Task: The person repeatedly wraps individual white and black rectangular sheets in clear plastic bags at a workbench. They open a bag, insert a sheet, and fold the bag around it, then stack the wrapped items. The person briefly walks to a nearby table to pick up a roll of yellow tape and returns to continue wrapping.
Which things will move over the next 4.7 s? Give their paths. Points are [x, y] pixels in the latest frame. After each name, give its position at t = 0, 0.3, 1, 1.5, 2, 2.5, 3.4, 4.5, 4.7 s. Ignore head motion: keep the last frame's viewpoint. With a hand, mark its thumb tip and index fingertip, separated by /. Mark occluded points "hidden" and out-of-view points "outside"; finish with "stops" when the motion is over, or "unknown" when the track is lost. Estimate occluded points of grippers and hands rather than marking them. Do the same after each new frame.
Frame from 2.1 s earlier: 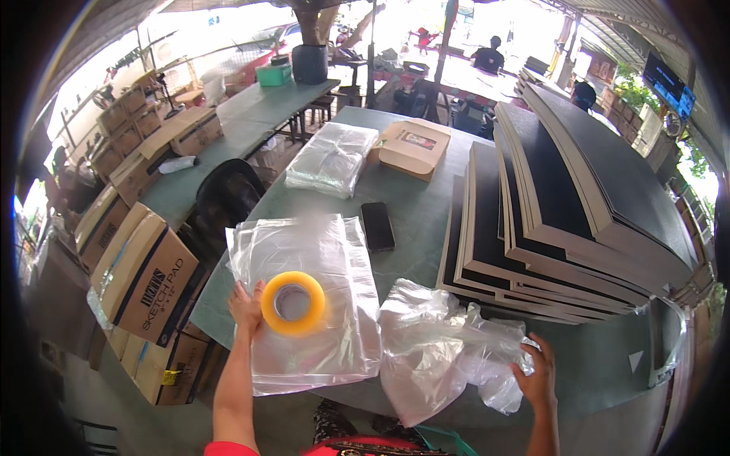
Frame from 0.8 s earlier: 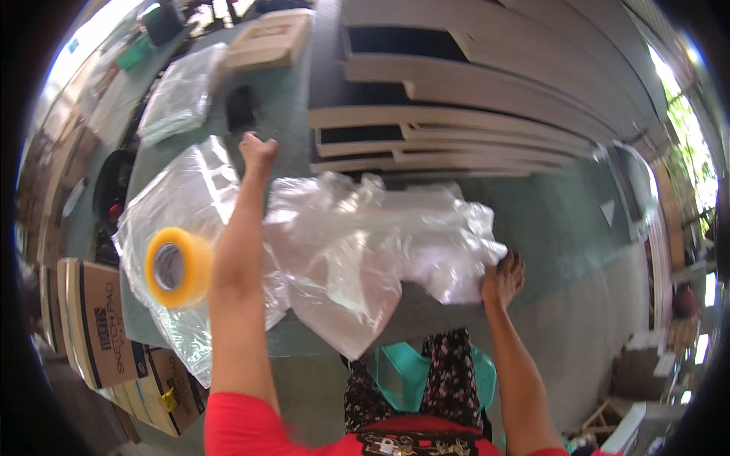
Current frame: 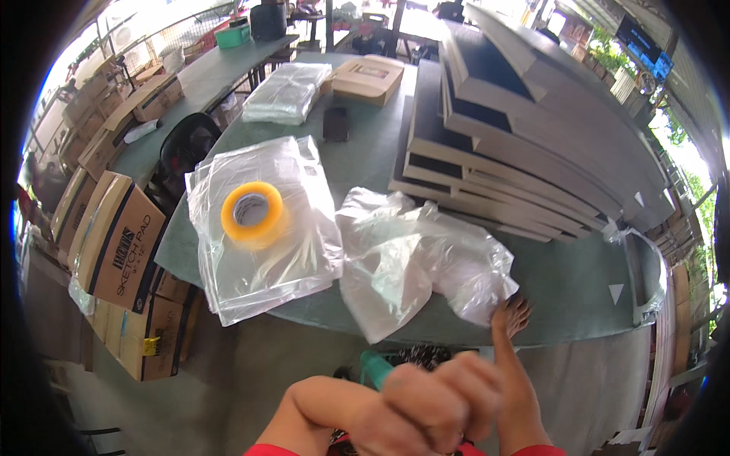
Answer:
bundle of black-and-white boards: [559, 85] [559, 85] [559, 85] [559, 85] [559, 85] [555, 75] [542, 55] [561, 71] [587, 88]
left hand: [507, 450]/[435, 447] [491, 341]/[491, 330] [377, 391]/[364, 391] [377, 381]/[376, 390] [408, 366]/[402, 358] [479, 68]/[512, 35] [668, 215]/[683, 207] [486, 28]/[524, 22] [567, 61]/[595, 55]
right hand: [508, 297]/[523, 293] [518, 301]/[531, 296] [532, 309]/[537, 303] [537, 307]/[540, 303] [527, 316]/[527, 311] [531, 323]/[526, 335] [687, 194]/[660, 166] [537, 144]/[550, 102] [533, 147]/[547, 108]

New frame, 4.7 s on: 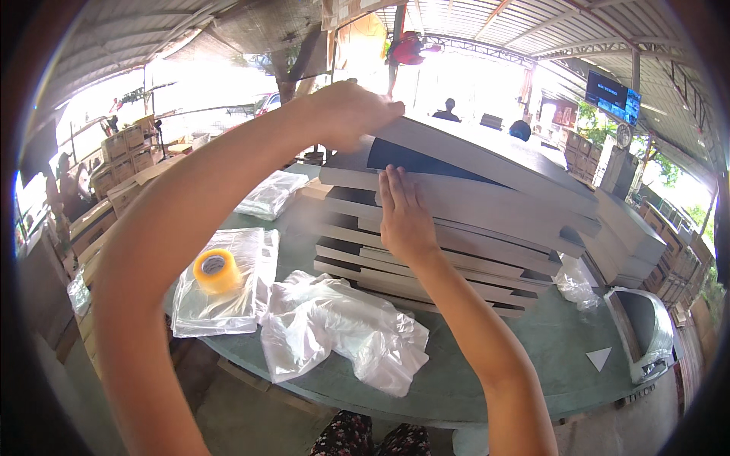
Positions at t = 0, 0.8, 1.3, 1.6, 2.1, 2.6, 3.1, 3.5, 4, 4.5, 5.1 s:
bundle of black-and-white boards: [485, 154] [474, 193] [521, 191] [493, 246] [506, 385] [483, 417] [487, 427] [467, 367] [404, 360] [405, 363] [417, 357]
left hand: [355, 134]/[387, 116] [387, 89]/[355, 95] [387, 98]/[376, 95] [375, 233]/[355, 212] [391, 418]/[376, 399] [384, 447]/[378, 429] [425, 430]/[406, 429] [336, 420]/[339, 423] [292, 403]/[302, 404] [305, 398]/[295, 391] [303, 399]/[310, 398]
right hand: [388, 213]/[388, 177] [583, 224]/[563, 217] [618, 254]/[598, 246] [592, 334]/[580, 321] [518, 453]/[514, 443] outside [548, 455]/[534, 454] [554, 421]/[543, 406] [478, 397]/[484, 386] [480, 398]/[492, 390] [491, 407]/[508, 398]

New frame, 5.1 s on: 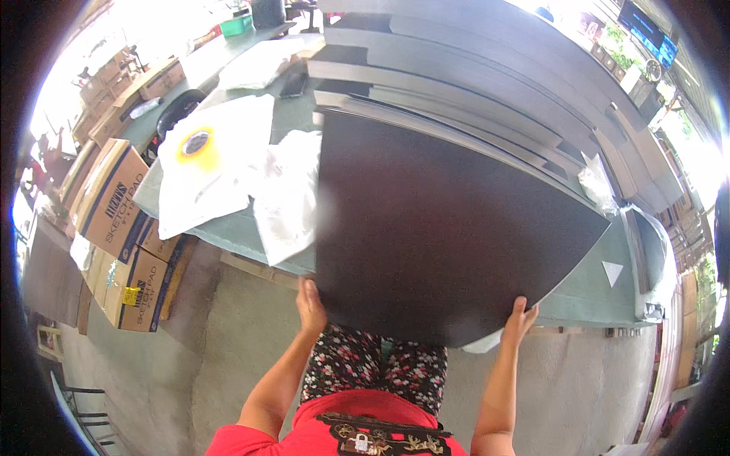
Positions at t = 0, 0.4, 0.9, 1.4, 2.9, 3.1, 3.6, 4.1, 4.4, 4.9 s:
clear plastic bag: hidden hidden hidden hidden hidden hidden hidden hidden [295, 176] [307, 261]
loose pile of clear plastic bags: [287, 194] [279, 178] [291, 174] [312, 183] [289, 176] stops
left hand: [309, 282]/[318, 279] [336, 199]/[336, 177] [342, 167]/[342, 148] [333, 162]/[341, 140] [272, 224]/[281, 205] [228, 202]/[228, 166] [236, 193]/[239, 174] [222, 171]/[215, 170] [314, 195]/[304, 192] [355, 309]/[353, 293]
right hand: [519, 299]/[533, 293] [518, 297]/[528, 290] [518, 297]/[530, 291] [528, 291]/[545, 284] [455, 421]/[609, 298] [466, 315]/[516, 268] [467, 299]/[475, 276] [488, 313]/[493, 305] [541, 327]/[522, 347] [492, 322]/[489, 330]

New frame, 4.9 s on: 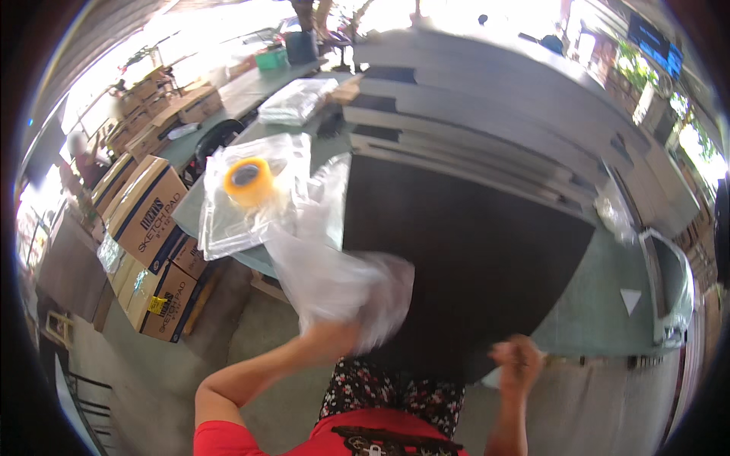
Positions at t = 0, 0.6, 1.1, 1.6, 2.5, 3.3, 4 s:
clear plastic bag: [340, 285] [428, 349] [418, 338] [397, 336] [424, 320] [461, 363] [501, 354]
left hand: [380, 328]/[378, 315] [412, 327]/[404, 313] [356, 283]/[364, 293] [306, 267]/[317, 274] [285, 251]/[288, 238] [419, 350]/[422, 350] [389, 412]/[395, 395]
right hand: [503, 345]/[500, 352] [469, 353]/[463, 353] [501, 326]/[474, 330] [472, 333]/[503, 285] [492, 315]/[495, 296] [469, 405]/[449, 396] [568, 345]/[574, 311]

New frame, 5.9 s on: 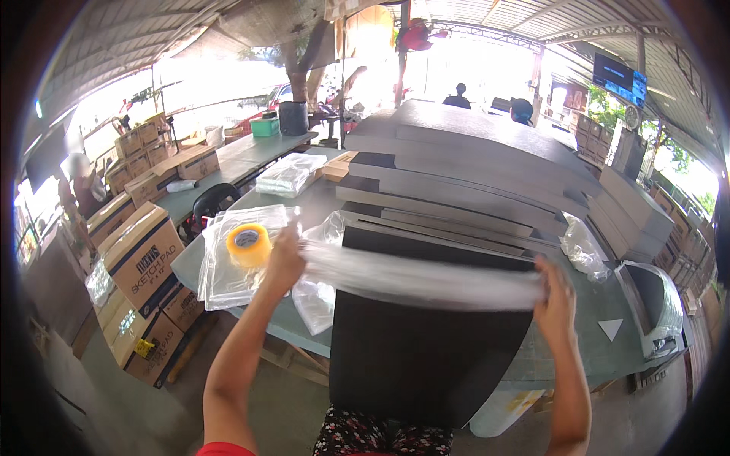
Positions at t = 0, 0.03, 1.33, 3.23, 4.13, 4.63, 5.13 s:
black-and-white sheet: hidden hidden [393, 432] outside stops
clear plastic bag: [420, 279] [429, 272] [393, 433] outside stops
clear plastic bag: hidden hidden hidden [372, 273] [393, 354] [343, 354] [455, 380]
left hand: [298, 249]/[309, 219] [306, 250]/[321, 218] [320, 406]/[323, 408] [383, 375]/[381, 367] [297, 297]/[295, 301] [304, 453]/[242, 429] [160, 407]/[221, 384]
right hand: [543, 302]/[537, 273] [550, 290]/[545, 259] [483, 452]/[476, 442] outside [476, 381]/[466, 383] [454, 382]/[451, 375] [463, 386]/[460, 384]

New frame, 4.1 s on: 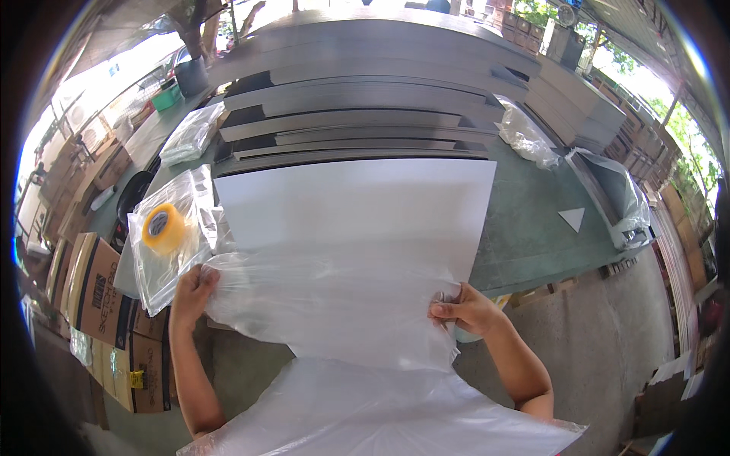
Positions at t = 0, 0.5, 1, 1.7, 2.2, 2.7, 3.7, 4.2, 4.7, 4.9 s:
clear plastic bag: [331, 302] [288, 312] [413, 308] [328, 321] [356, 334] [359, 340] [363, 341] [426, 321] [352, 256] [346, 205]
left hand: [214, 273]/[215, 277] outside unknown
right hand: [434, 310]/[425, 312] [412, 313]/[408, 304] [424, 314]/[421, 312] [404, 301]/[400, 308] [381, 296]/[396, 316] [414, 314]/[426, 282] [467, 382]/[465, 371] [489, 269]/[486, 256] [524, 207]/[526, 187] [505, 197]/[498, 174]

